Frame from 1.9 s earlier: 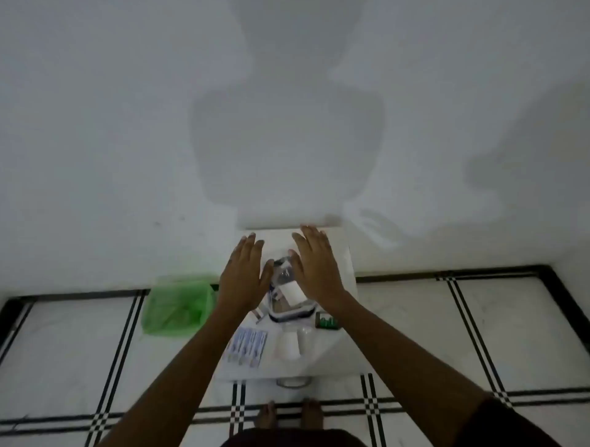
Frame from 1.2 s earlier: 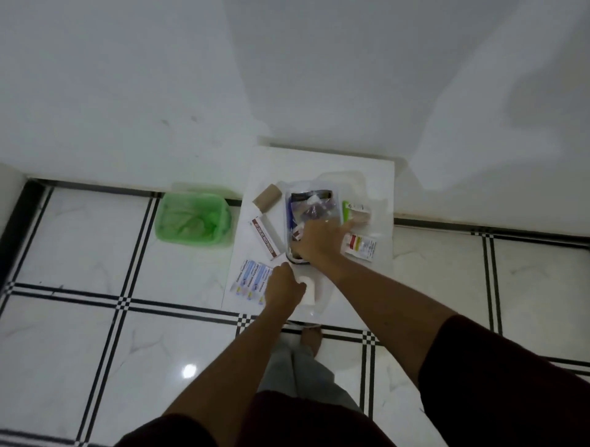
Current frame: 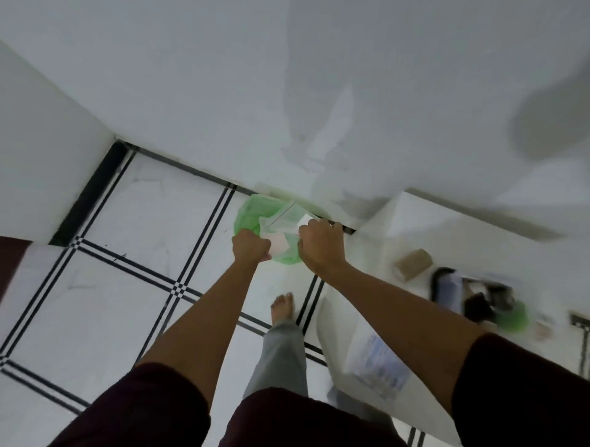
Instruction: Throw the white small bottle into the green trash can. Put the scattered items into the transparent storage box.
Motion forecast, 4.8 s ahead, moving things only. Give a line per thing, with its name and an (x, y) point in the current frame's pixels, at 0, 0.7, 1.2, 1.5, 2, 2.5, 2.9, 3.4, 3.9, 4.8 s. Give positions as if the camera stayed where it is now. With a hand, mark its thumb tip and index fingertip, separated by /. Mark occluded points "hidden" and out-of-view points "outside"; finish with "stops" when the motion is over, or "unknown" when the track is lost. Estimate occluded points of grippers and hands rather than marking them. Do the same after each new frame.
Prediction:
small white packet in clear wrap: (277, 243) (270, 223) stops
small white packet in clear wrap: (303, 222) (285, 239) stops
blue and white adhesive bandage strips: (380, 367) (380, 367) (380, 367) (380, 367) (380, 367) (397, 364) (401, 367) (502, 335) (525, 351) (570, 382)
brown bottle with green label: hidden hidden hidden hidden hidden (507, 396) (513, 395) (517, 368) (469, 363) (477, 360)
tan bandage roll: (412, 265) (412, 265) (412, 265) (412, 265) (412, 265) (412, 265) (412, 265) (412, 265) (412, 265) (435, 273)
left hand: (266, 250)/(265, 252) (253, 228)/(252, 229) (322, 238)/(320, 230) (404, 329)/(401, 317) (437, 391)/(417, 363) (419, 395)/(375, 341) (398, 375)/(391, 369) (472, 329)/(471, 323) (472, 334)/(472, 337) (481, 305)/(479, 299)
right hand: (309, 250)/(308, 250) (284, 241)/(286, 240) (346, 241)/(348, 232) (432, 324)/(429, 311) (539, 416)/(528, 401) (505, 415)/(508, 380) (504, 409)/(512, 386) (506, 375)/(502, 339) (485, 364)/(478, 369) (540, 334)/(532, 322)

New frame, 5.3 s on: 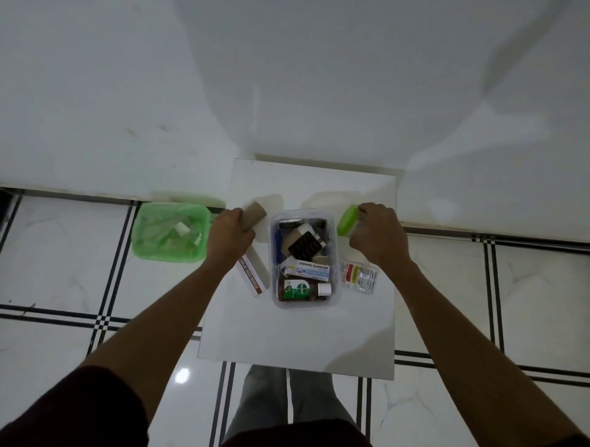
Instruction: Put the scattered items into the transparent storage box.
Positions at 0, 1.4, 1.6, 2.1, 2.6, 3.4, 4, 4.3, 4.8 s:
brown bottle with green label: (303, 290) (303, 290) (303, 290) (303, 290) (303, 290) (303, 290) (303, 290) (303, 290) (265, 302)
tan bandage roll: (252, 216) (300, 281) (300, 281) (300, 281) (300, 281) (300, 281) (300, 281) (300, 281) (266, 270)
cotton swab pack with green edge: (349, 220) (304, 238) (304, 238) (304, 238) (304, 238) (304, 238) (304, 238) (304, 238) (271, 238)
long white and red ointment carton: (253, 273) (245, 269) (246, 267) (262, 255) (280, 256) (289, 273) (294, 275) (295, 282) (274, 287)
silver pill strip with red and yellow label: (360, 277) (353, 275) (350, 273) (355, 264) (326, 259) hidden hidden hidden hidden
transparent storage box: (304, 259) (304, 259) (304, 259) (304, 259) (304, 259) (304, 259) (304, 259) (302, 257) (272, 260)
left hand: (248, 233)/(243, 229) (262, 270)/(228, 270) (260, 273)/(239, 272) (276, 261)/(259, 253) (291, 266)/(265, 228) (277, 254)/(276, 241) (280, 268)/(275, 258) (274, 268)/(275, 254) (238, 271)/(244, 261)
right hand: (351, 243)/(358, 217) (349, 285)/(352, 265) (345, 286)/(356, 266) (360, 258)/(366, 262) (333, 255)/(335, 260) (277, 291)/(294, 278) (308, 288)/(305, 269) (307, 291)/(306, 277) (321, 276)/(337, 286)

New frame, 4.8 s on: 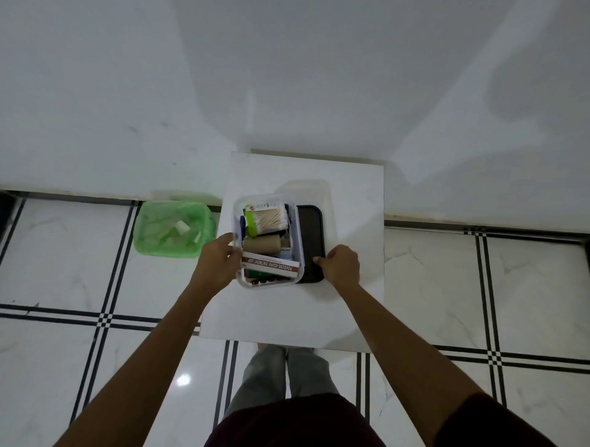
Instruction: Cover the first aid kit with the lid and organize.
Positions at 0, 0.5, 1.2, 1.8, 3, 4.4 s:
brown bottle with green label: (261, 276) (275, 272) hidden hidden hidden hidden
tan bandage roll: (262, 244) (278, 243) hidden hidden hidden hidden
cotton swab pack with green edge: (266, 219) (284, 220) hidden hidden hidden hidden
long white and red ointment carton: (270, 265) (286, 264) hidden hidden hidden hidden
transparent storage box: (268, 241) (285, 240) (296, 236) stops
black lid with first aid label: (311, 243) (335, 239) (296, 233) stops
left hand: (236, 251)/(242, 242) (253, 247)/(258, 237) (268, 230)/(261, 216) (262, 230)/(256, 213) (259, 208)/(260, 230) (282, 221)/(269, 196)
right hand: (314, 257)/(329, 265) (343, 240)/(350, 229) (263, 257)/(269, 247) (321, 233)/(326, 237) (325, 212)/(324, 227) (311, 212)/(330, 194)

